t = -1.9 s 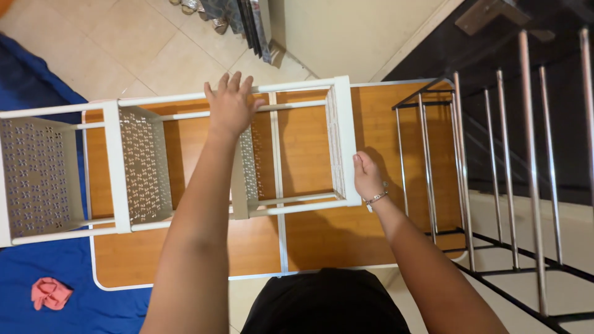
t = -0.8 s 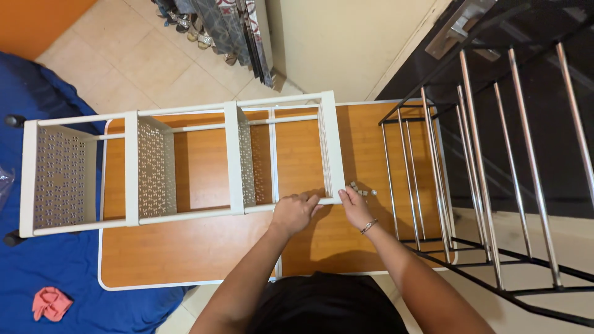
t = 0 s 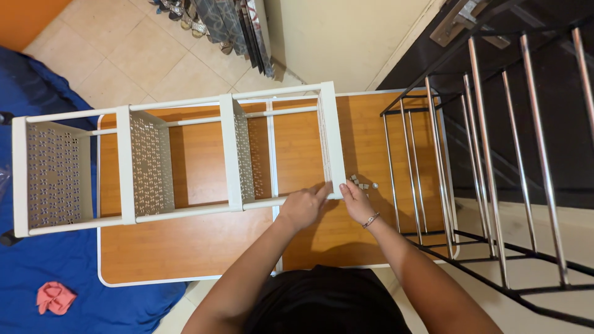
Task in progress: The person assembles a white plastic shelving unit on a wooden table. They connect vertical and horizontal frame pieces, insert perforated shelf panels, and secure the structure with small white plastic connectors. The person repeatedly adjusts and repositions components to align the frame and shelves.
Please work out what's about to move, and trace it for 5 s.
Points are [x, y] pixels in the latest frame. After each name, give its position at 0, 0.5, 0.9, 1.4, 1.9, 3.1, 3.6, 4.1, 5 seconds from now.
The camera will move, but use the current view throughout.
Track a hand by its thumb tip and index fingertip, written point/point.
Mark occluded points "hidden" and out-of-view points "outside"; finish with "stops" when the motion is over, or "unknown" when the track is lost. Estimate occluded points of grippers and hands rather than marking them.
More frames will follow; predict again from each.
white perforated shelf tray: [332, 141] [331, 142] [335, 141] [335, 145] [338, 138] [357, 116] [359, 118] [359, 131] [358, 133]
white plastic rod: [286, 200] [285, 204] [279, 201] [280, 205] [301, 204] stops
left hand: [326, 200]/[327, 185] [330, 202]/[328, 180] [313, 199]/[328, 173] [327, 204]/[319, 185] [343, 178]/[334, 162] [338, 147]/[338, 136] [333, 149]/[333, 144] [335, 162]/[334, 157] [312, 164]/[306, 153]
right hand: [342, 185]/[336, 184] [341, 188]/[334, 188] [344, 189]/[337, 187] [344, 190]/[342, 190] [336, 194]/[337, 188] [376, 166]/[381, 163] [377, 167]/[383, 166] [376, 180]/[392, 174] [358, 192]/[360, 184]

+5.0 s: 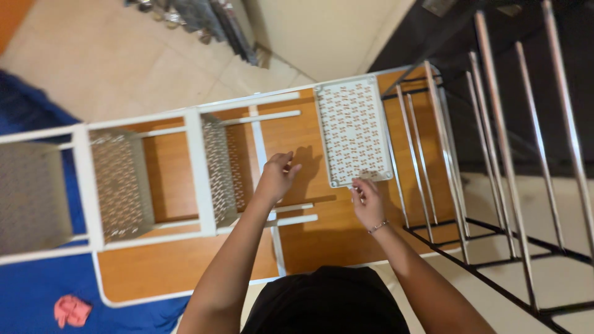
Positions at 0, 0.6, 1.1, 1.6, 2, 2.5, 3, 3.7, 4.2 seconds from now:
white plastic shelving unit: [115, 184] [115, 184] [102, 182] [103, 185] [98, 189] [90, 185] [88, 185] [88, 185] [92, 182]
white plastic rod: [271, 224] [261, 219] [260, 213] [254, 218] [264, 214] [251, 220] [249, 220] [285, 214] [313, 153]
left hand: [299, 166]/[292, 153] [236, 234]/[223, 195] [236, 219]/[230, 194] [226, 218]/[228, 197] [221, 228]/[227, 202] [214, 231]/[215, 202] [216, 231]/[211, 200] [216, 228]/[217, 203] [215, 225]/[213, 199]
right hand: [352, 189]/[353, 180] [285, 216]/[283, 196] [283, 207]/[281, 200] [285, 206]/[280, 201] [289, 213]/[285, 203] [255, 218]/[254, 205] [248, 221]/[250, 212] [274, 207]/[282, 204] [318, 161]/[321, 155]

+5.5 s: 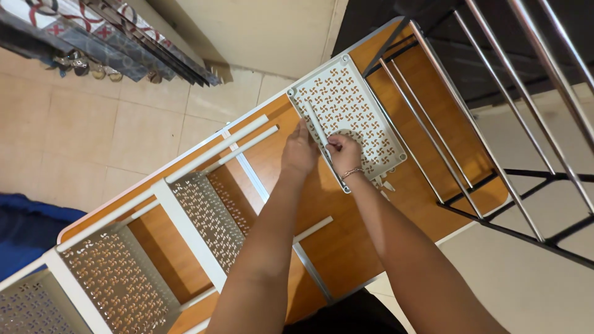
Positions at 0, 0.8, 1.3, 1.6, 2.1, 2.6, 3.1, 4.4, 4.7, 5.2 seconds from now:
white plastic shelving unit: [116, 283] [108, 294] [110, 298] [110, 295] [106, 297] [108, 296] [102, 298] [99, 280] stops
white plastic rod: [320, 135] [313, 146] stops
white plastic rod: [217, 149] [216, 150] [215, 153] [216, 152] [214, 158] [221, 151] [231, 158] [308, 142] [307, 144] [300, 142]
left hand: [316, 145]/[300, 119] [197, 188]/[168, 171] [188, 184]/[172, 168] [184, 183]/[175, 168] [185, 181]/[176, 173] [187, 179]/[176, 171] [189, 180]/[175, 162] [293, 112]/[290, 96] [293, 116]/[289, 104] [283, 120]/[271, 96]
right hand: [328, 147]/[330, 140] [242, 167]/[231, 151] [236, 146]/[235, 136] [238, 145]/[243, 136] [236, 147]/[240, 136] [255, 138]/[253, 130] [266, 147]/[265, 141] [322, 170]/[328, 167] [320, 170]/[325, 166] [320, 172]/[326, 162]

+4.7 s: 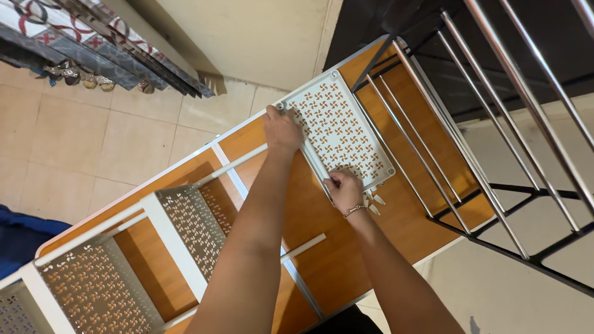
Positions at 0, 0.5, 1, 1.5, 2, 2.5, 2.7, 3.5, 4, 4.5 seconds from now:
white plastic shelving unit: [95, 289] [95, 289] [95, 289] [100, 329] [109, 316] [73, 331] [59, 327] [43, 284] [58, 299] [58, 306]
white plastic rod: [302, 248] [302, 248] [289, 258] [302, 249] [303, 252] [281, 260] [273, 254] [246, 214] [253, 225] [257, 217]
left hand: [297, 127]/[293, 114] [288, 131]/[275, 107] [251, 254]/[223, 224] outside/[219, 311] outside/[212, 309] [180, 316]/[156, 268] [154, 287]/[134, 240] [129, 178]/[123, 168] [138, 194]/[124, 174] [214, 281]/[197, 255]
right hand: [325, 180]/[329, 177] [325, 183]/[330, 172] [301, 254]/[294, 239] [307, 253]/[302, 250] [309, 253]/[303, 251] [297, 261]/[287, 256] [291, 255]/[280, 251] [270, 210]/[258, 209] [274, 218]/[260, 219] [270, 222]/[259, 211]

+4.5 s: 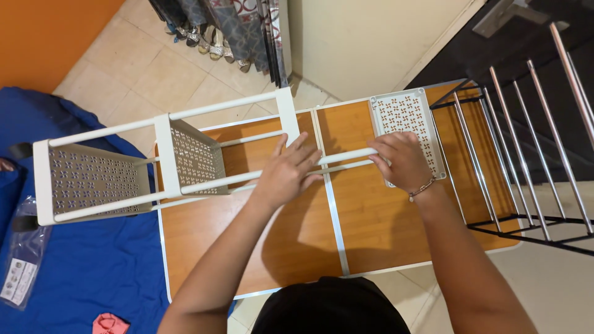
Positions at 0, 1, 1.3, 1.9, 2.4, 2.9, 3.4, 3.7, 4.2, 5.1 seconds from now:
white plastic shelving unit: [190, 160] [188, 162] [190, 162] [176, 144] [176, 144] [176, 144] [176, 144] [176, 144] [176, 144] [169, 150]
white plastic rod: [357, 153] [363, 154] [364, 155] [391, 126] [388, 126] [379, 128] [377, 132] [381, 126] hidden hidden
left hand: [320, 180]/[319, 153] [322, 165]/[310, 166] [325, 168]/[313, 166] [357, 96]/[356, 88] [372, 91]/[369, 86] [367, 98]/[370, 93] [372, 105]/[373, 91] [375, 103]/[373, 80] [350, 149]/[347, 114] [299, 168]/[288, 134]
right hand: [370, 157]/[369, 143] [380, 154]/[381, 148] [385, 156]/[389, 147] [420, 156]/[424, 143] [397, 161]/[402, 153] [387, 162]/[391, 157] [384, 160]/[388, 155] [385, 159]/[391, 150] [337, 175]/[337, 154] [350, 170]/[343, 161]

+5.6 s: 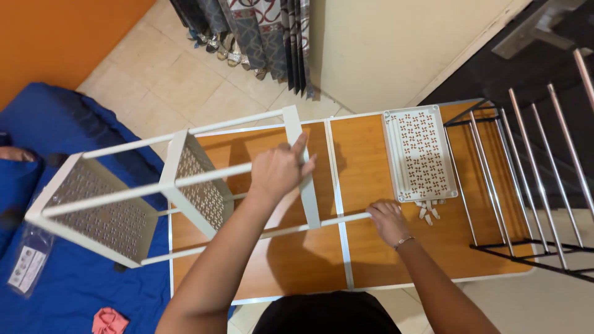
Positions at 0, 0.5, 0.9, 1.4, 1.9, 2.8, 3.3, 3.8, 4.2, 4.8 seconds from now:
white plastic shelving unit: [197, 186] [210, 165] [218, 171] [222, 169] [224, 168] [222, 172] [221, 173] [219, 169] [225, 170] [212, 174]
white plastic rod: [353, 217] [355, 216] [359, 211] [362, 206] [365, 204] [365, 207] [365, 209] [378, 205] [365, 200] [372, 156]
left hand: [316, 156]/[305, 131] [319, 110]/[303, 104] [313, 110]/[302, 105] [324, 200]/[323, 167] [328, 220]/[331, 193] [323, 219]/[321, 192] [323, 220]/[322, 193] [322, 217]/[320, 190] [335, 212]/[330, 188] [350, 123]/[345, 121]
right hand: [372, 214]/[367, 208] [376, 219]/[371, 212] [379, 210]/[373, 203] [374, 213]/[370, 200] [373, 211]/[368, 202] [383, 210]/[386, 202] [383, 211]/[385, 205] [404, 204]/[408, 205] [395, 205]/[390, 196] [404, 192]/[408, 185]

